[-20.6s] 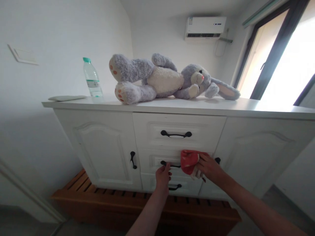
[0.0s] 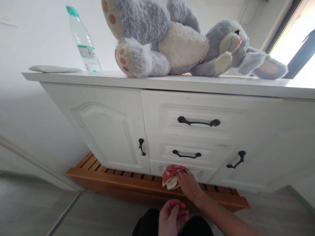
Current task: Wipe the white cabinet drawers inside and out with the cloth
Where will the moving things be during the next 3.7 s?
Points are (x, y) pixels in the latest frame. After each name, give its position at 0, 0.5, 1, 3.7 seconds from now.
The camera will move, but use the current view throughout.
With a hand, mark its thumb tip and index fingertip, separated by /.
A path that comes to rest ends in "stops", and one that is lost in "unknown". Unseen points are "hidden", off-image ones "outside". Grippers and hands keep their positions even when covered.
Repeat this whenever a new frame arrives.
red and cream cloth: (171, 176) (194, 183) (158, 180) outside
left hand: (182, 203)/(179, 204) (183, 206)/(179, 208) (175, 200)/(172, 203) (186, 223)/(185, 204)
right hand: (178, 179)/(174, 174) (201, 184)/(194, 181) (165, 183)/(161, 179) unknown

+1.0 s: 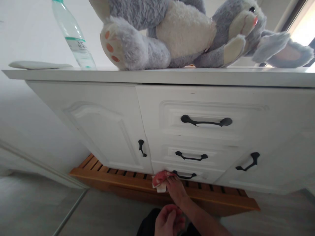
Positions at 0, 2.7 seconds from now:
red and cream cloth: (160, 181) outside
left hand: (179, 206)/(176, 209) outside/(190, 215)

